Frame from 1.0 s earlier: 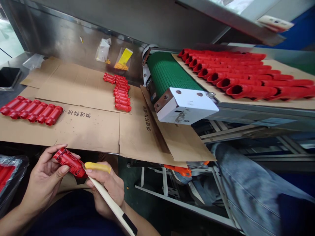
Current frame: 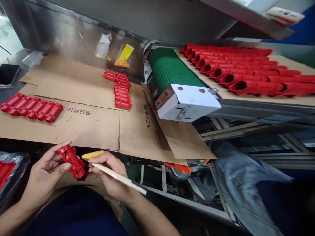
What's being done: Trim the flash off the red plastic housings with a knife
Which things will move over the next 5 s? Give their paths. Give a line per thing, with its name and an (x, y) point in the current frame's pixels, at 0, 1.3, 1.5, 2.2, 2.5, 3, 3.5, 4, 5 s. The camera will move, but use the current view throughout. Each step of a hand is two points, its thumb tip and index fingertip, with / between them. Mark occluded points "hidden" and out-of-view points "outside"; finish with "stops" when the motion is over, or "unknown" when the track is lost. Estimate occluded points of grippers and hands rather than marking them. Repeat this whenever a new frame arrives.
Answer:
cream-handled utility knife: (117, 177) (110, 184) (111, 185) (110, 185) (111, 193) (113, 193) (109, 197) (106, 198) (128, 173)
red plastic housing: (72, 161) (79, 164) (80, 165) (80, 165) (79, 167) (79, 167) (77, 165) (75, 164) hidden
left hand: (72, 160)/(69, 143) (77, 162)/(76, 148) (78, 162)/(77, 148) (79, 164)/(77, 149) (77, 165)/(76, 150) (78, 167)/(77, 151) (77, 167)/(75, 151) (77, 164)/(70, 153) (70, 116)/(65, 109)
right hand: (91, 169)/(89, 164) (87, 168)/(82, 159) (87, 169)/(84, 160) (88, 167)/(85, 160) (90, 170)/(85, 163) (89, 173)/(84, 164) (85, 173)/(82, 165) (86, 173)/(83, 165) (115, 178)/(107, 172)

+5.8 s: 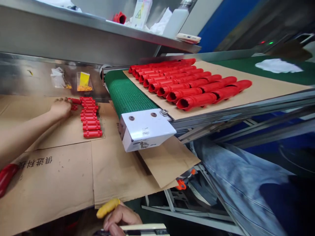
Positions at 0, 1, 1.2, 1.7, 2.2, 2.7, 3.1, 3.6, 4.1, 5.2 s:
cream-handled utility knife: (135, 230) outside outside outside outside outside outside outside outside outside
red plastic housing: (72, 107) outside outside outside hidden outside outside outside outside hidden
left hand: (77, 111)/(73, 109) outside outside outside outside outside outside outside outside outside
right hand: (107, 225)/(102, 225) outside outside outside outside outside outside outside outside outside

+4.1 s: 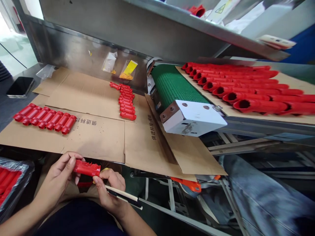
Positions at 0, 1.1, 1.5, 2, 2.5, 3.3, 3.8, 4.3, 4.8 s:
cream-handled utility knife: (120, 195) (132, 207) (118, 210) (116, 214) (113, 215) (115, 219) (119, 215) (116, 218) (120, 218)
red plastic housing: (87, 168) (76, 169) (81, 161) (80, 167) (82, 169) (84, 170) (82, 165) (83, 165) (82, 167)
left hand: (79, 160)/(82, 160) (68, 165)/(69, 152) (80, 155)/(79, 147) (83, 155)/(90, 150) (86, 157)/(93, 153) (87, 159)/(93, 155) (81, 154)/(83, 145) (83, 155)/(85, 148) (83, 156)/(86, 149)
right hand: (97, 176)/(97, 181) (108, 196)/(107, 189) (92, 189)/(88, 182) (86, 197)/(83, 191) (83, 199)/(78, 190) (83, 198)/(79, 195) (90, 194)/(88, 189) (89, 194)/(86, 190) (90, 199)/(87, 193)

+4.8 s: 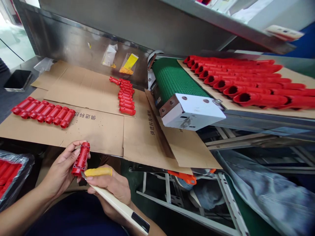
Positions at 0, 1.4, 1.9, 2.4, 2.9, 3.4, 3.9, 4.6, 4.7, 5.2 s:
cream-handled utility knife: (117, 205) (111, 199) (111, 202) (115, 200) (119, 162) (121, 205) (120, 203) (120, 218) (126, 201) (113, 204)
red plastic housing: (81, 159) (82, 163) (82, 164) (83, 165) (82, 178) (73, 163) (75, 162) (78, 160) (76, 162) (75, 167)
left hand: (82, 148)/(85, 142) (83, 165)/(79, 160) (83, 167)/(79, 162) (84, 166)/(79, 160) (83, 162)/(91, 156) (82, 165)/(77, 156) unknown
right hand: (88, 188)/(85, 182) (92, 174)/(88, 168) (93, 175)/(88, 168) (94, 176)/(90, 169) (98, 159)/(98, 164) (98, 177)/(95, 169) (95, 178)/(91, 170) (93, 216)/(88, 213) (97, 194)/(93, 194) (95, 175)/(92, 166)

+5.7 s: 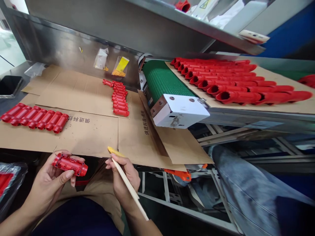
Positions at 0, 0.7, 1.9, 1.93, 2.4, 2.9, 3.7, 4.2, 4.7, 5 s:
cream-handled utility knife: (128, 186) (122, 186) (132, 170) (132, 170) (131, 165) (127, 170) (118, 180) (112, 173) (121, 184) (114, 180)
red plastic housing: (70, 165) hidden (67, 129) (67, 129) (68, 122) stops
red plastic housing: (108, 83) (108, 83) (108, 83) (108, 83) (108, 83) (101, 87) (81, 169) (79, 175) (82, 170) (81, 166)
left hand: (76, 166)/(69, 154) (77, 124)/(73, 121) (74, 119)/(72, 121) (74, 118)/(72, 120) (94, 94)/(92, 97) (111, 88)/(106, 88) (72, 167)/(71, 159) (79, 170)/(84, 166) (72, 163)/(77, 159) (76, 172)/(72, 155)
right hand: (110, 162)/(107, 157) (103, 165)/(100, 161) (116, 158)/(115, 154) (116, 158)/(115, 153) (121, 157)/(117, 154) unknown

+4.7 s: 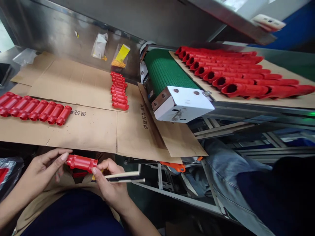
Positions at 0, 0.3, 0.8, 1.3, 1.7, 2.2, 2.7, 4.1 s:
cream-handled utility knife: (121, 178) (113, 174) (109, 189) (111, 201) (106, 199) (108, 197) hidden (110, 188)
red plastic housing: (81, 163) (79, 159) (80, 159) (71, 155) (72, 156) (72, 158) (72, 157) (75, 159)
left hand: (70, 158)/(76, 153) (75, 166)/(70, 149) (79, 154)/(73, 144) (68, 149)/(68, 141) (69, 151)/(69, 142) (69, 152)/(71, 143) (71, 151)/(71, 144) (75, 158)/(71, 150)
right hand: (92, 167)/(95, 173) (87, 168)/(90, 172) (82, 173)/(85, 177) (88, 184)/(82, 171) (81, 186)/(75, 176) (83, 185)/(76, 177) unknown

